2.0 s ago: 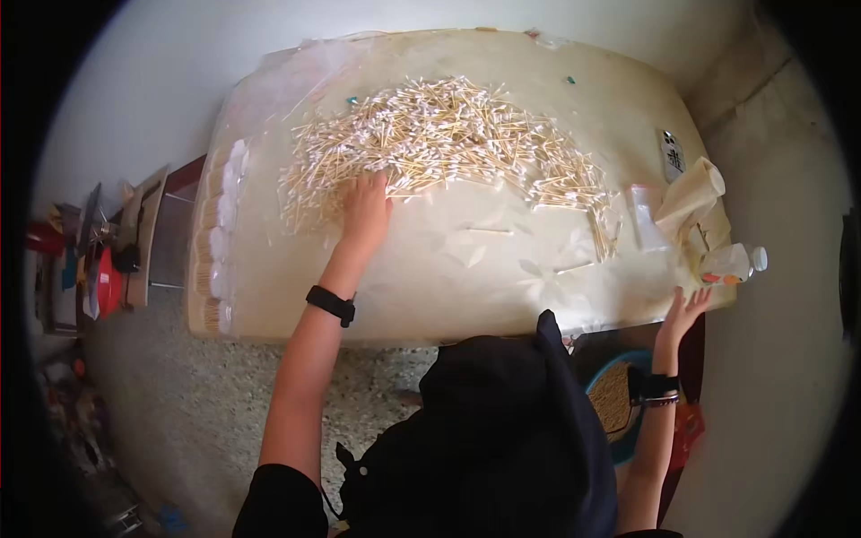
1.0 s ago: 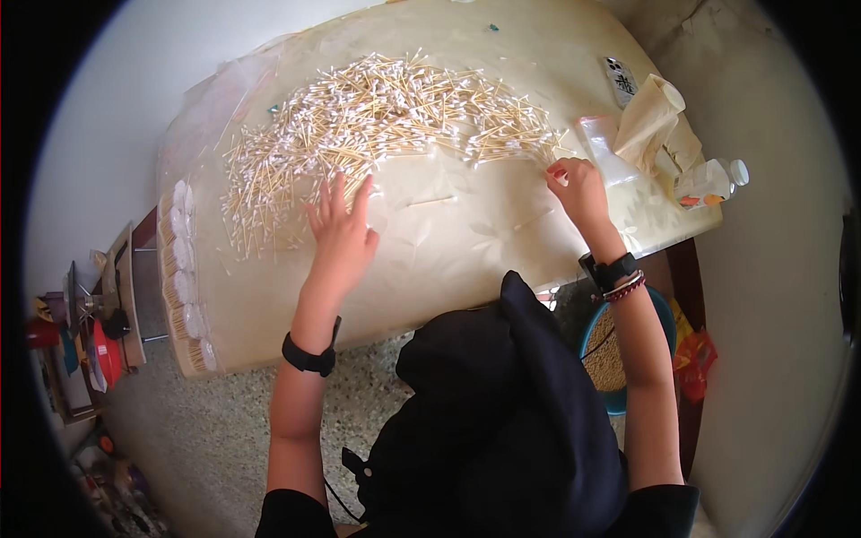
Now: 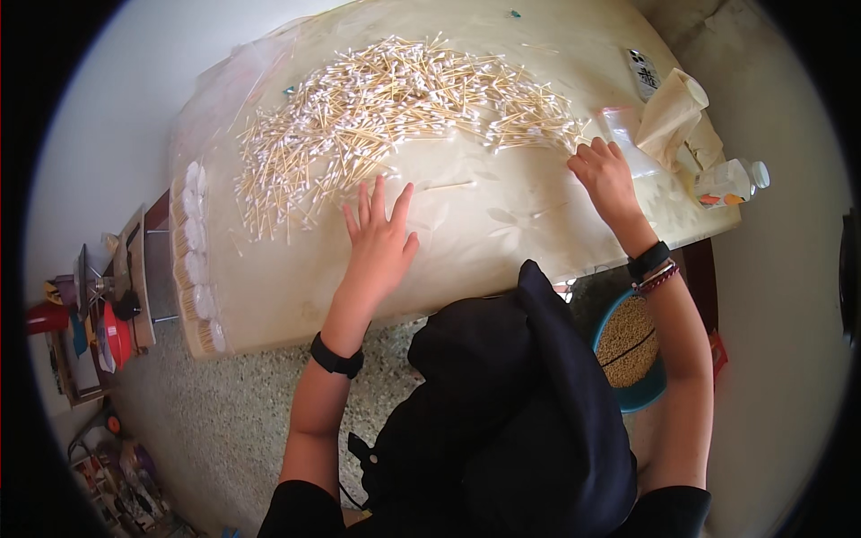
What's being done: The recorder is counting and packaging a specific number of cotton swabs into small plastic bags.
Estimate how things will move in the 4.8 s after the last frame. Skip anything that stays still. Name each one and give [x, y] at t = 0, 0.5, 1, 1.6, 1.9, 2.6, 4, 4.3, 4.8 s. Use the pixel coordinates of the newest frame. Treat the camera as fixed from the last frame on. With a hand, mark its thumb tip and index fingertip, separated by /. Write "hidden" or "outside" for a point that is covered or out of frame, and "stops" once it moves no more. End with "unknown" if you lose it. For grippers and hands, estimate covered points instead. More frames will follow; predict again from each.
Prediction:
small bunch of cotton swabs: [522, 130] [522, 130] [522, 130] [522, 130] [522, 130] [522, 130] [522, 130] [518, 130] [456, 145]
right hand: [580, 169]/[580, 170] [577, 165]/[579, 162] [570, 164]/[571, 161] [574, 171]/[579, 168] [567, 170]/[569, 163] [612, 144]/[614, 141] [485, 176]/[475, 165] [525, 143]/[524, 107] [475, 149]/[471, 137]

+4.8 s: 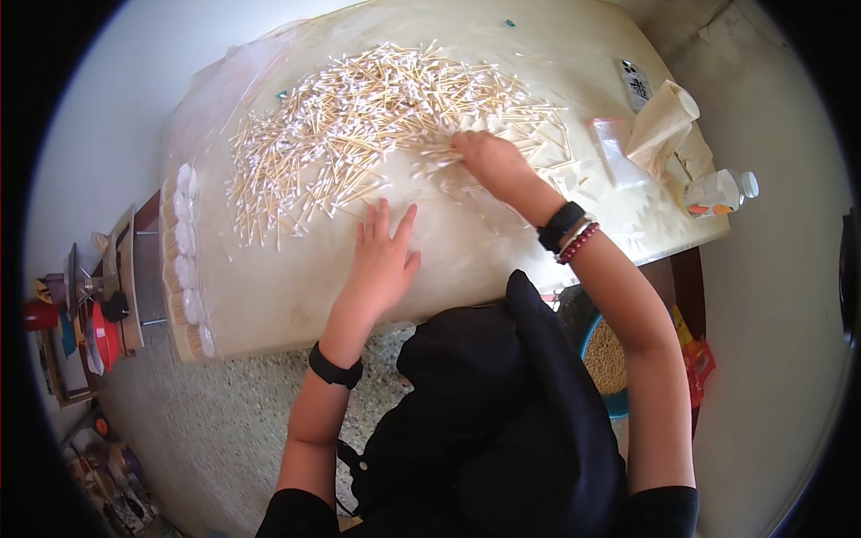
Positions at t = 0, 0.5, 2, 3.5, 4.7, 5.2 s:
small clear zip bag: hidden hidden [611, 153] [609, 142] [471, 227] [455, 230]
small bunch of cotton swabs: [447, 155] [434, 185] [445, 173] [445, 173] hidden hidden
left hand: [410, 253]/[407, 205] [422, 201]/[423, 169] [402, 245]/[447, 219] [450, 253]/[453, 194] [441, 249]/[434, 245] unknown
right hand: [465, 158]/[461, 147] [445, 201]/[445, 186] [612, 158]/[614, 149] [620, 165]/[622, 164] [597, 153]/[604, 130] [590, 153]/[605, 127]

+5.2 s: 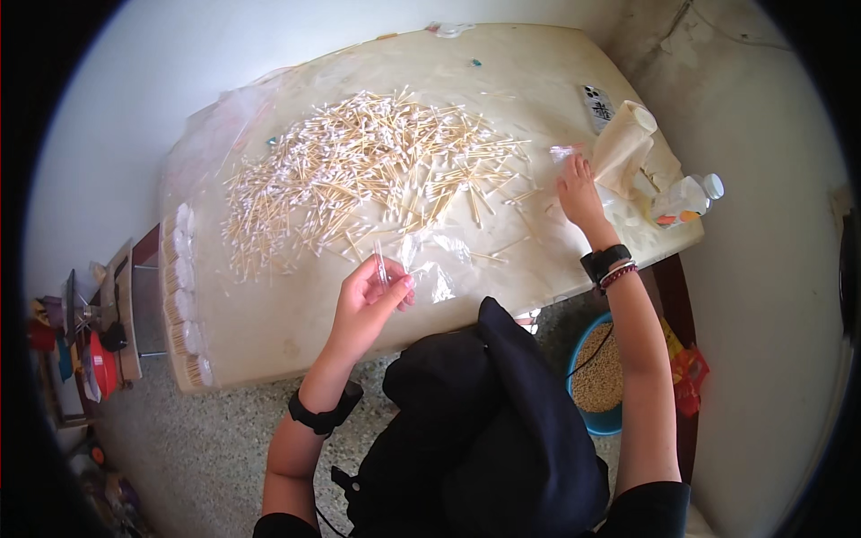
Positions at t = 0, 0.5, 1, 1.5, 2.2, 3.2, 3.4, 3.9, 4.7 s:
small clear zip bag: [424, 263] [412, 266] [438, 304] [433, 301] [435, 300] [423, 273] [431, 281] [433, 292] [437, 310]
right hand: [557, 180]/[570, 153] [552, 178]/[562, 141] [440, 289]/[423, 280] [442, 286]/[425, 272] [449, 283]/[425, 261] [450, 283]/[458, 272] [447, 282]/[454, 286] [449, 289]/[448, 300] [453, 286]/[448, 303]

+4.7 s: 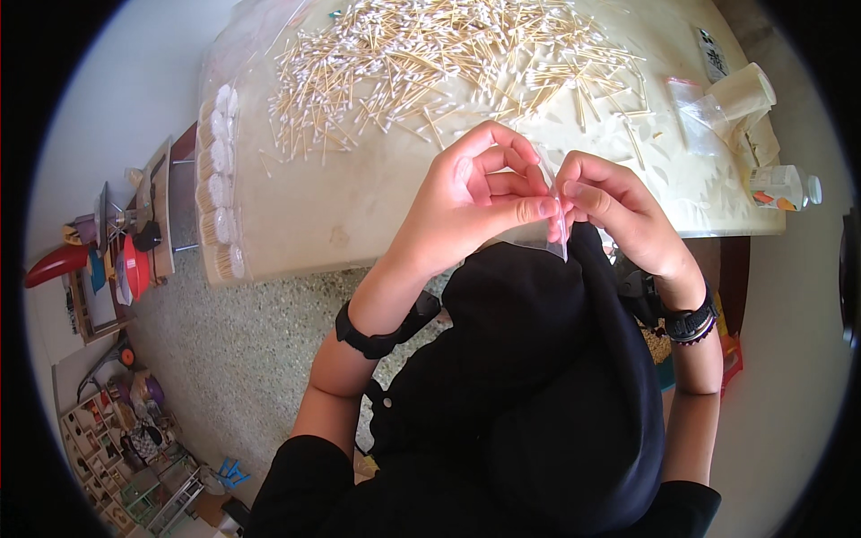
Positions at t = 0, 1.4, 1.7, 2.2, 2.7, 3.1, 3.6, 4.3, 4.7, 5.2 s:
small clear zip bag: [543, 215] [540, 216] [539, 220] [543, 231] [561, 215] [575, 212] [572, 210] [603, 196] [594, 187] [607, 161]
left hand: [549, 202]/[531, 162] [533, 165]/[533, 159] [541, 181]/[532, 157] [536, 202]/[535, 189] [534, 224]/[536, 219] [544, 233]/[522, 222] [528, 171]/[515, 155] [525, 142]/[505, 102] [525, 154]/[507, 105] [531, 151]/[516, 110]
right hand: [568, 189]/[556, 209] [565, 197]/[554, 218] [559, 201]/[550, 223] [565, 217]/[564, 232] [585, 199]/[588, 203] [596, 250]/[589, 201] [593, 190]/[623, 174] [616, 158]/[633, 85] [614, 174]/[617, 119] [633, 164]/[631, 157]

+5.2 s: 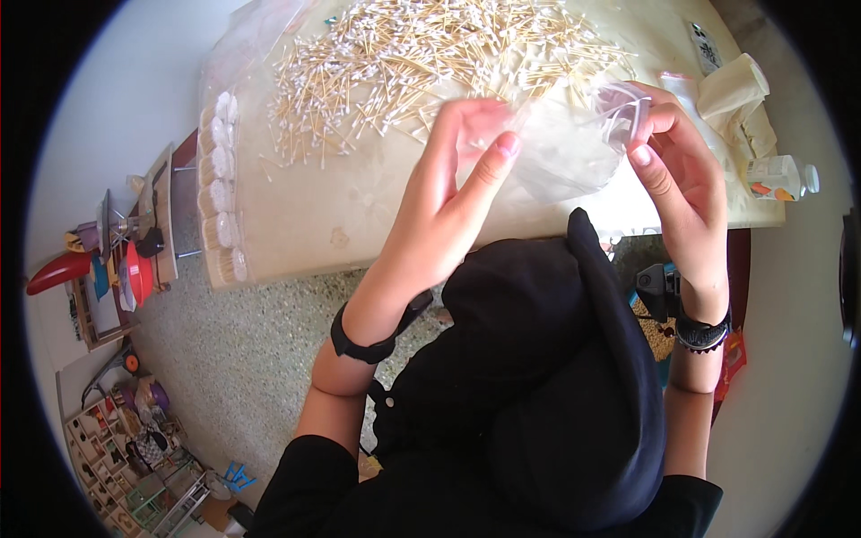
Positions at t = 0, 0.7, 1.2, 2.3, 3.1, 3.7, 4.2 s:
small clear zip bag: [565, 145] [558, 188] [559, 191] [436, 187] [360, 184] stops
small bunch of cotton swabs: hidden hidden hidden hidden hidden [512, 124] [516, 85]
left hand: [519, 148]/[504, 109] [499, 178]/[495, 167] [494, 169]/[499, 134] [396, 214]/[395, 169] [481, 170]/[494, 106] [488, 161]/[497, 149] [482, 101]/[487, 93]
right hand: [620, 157]/[619, 150] [615, 154]/[584, 181] [632, 138]/[589, 148] [587, 224]/[572, 198] [771, 294]/[771, 303] [569, 115]/[550, 101] [557, 84]/[558, 79]

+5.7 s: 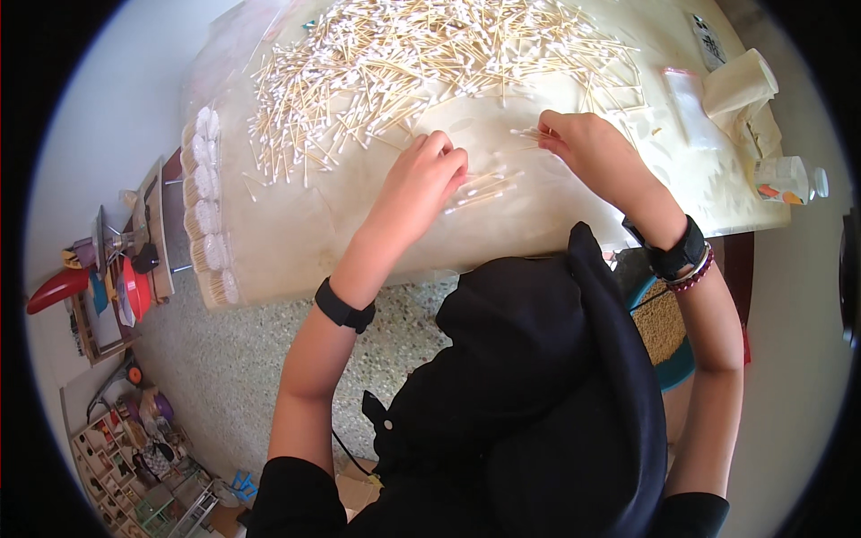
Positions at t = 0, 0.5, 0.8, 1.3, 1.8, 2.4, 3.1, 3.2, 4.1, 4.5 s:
small bunch of cotton swabs: [482, 188] [476, 178] [492, 171] [495, 174] [489, 170] [490, 177] [477, 170] [477, 170] [478, 167] [484, 171]
left hand: [458, 179]/[462, 169] [468, 205]/[464, 178] [486, 239]/[485, 178] [476, 205]/[475, 149] [466, 200]/[478, 156] [482, 199]/[476, 154] [465, 210]/[411, 161] [465, 212]/[409, 165] [485, 189]/[438, 137] [490, 202]/[463, 148]
right hand: [543, 143]/[549, 137] [510, 168]/[503, 152] [535, 174]/[517, 148] [532, 178]/[523, 162] [518, 172]/[510, 163] [504, 211]/[496, 150] [519, 212]/[533, 135] [515, 213]/[529, 134] [501, 205]/[508, 125] [495, 215]/[495, 143]

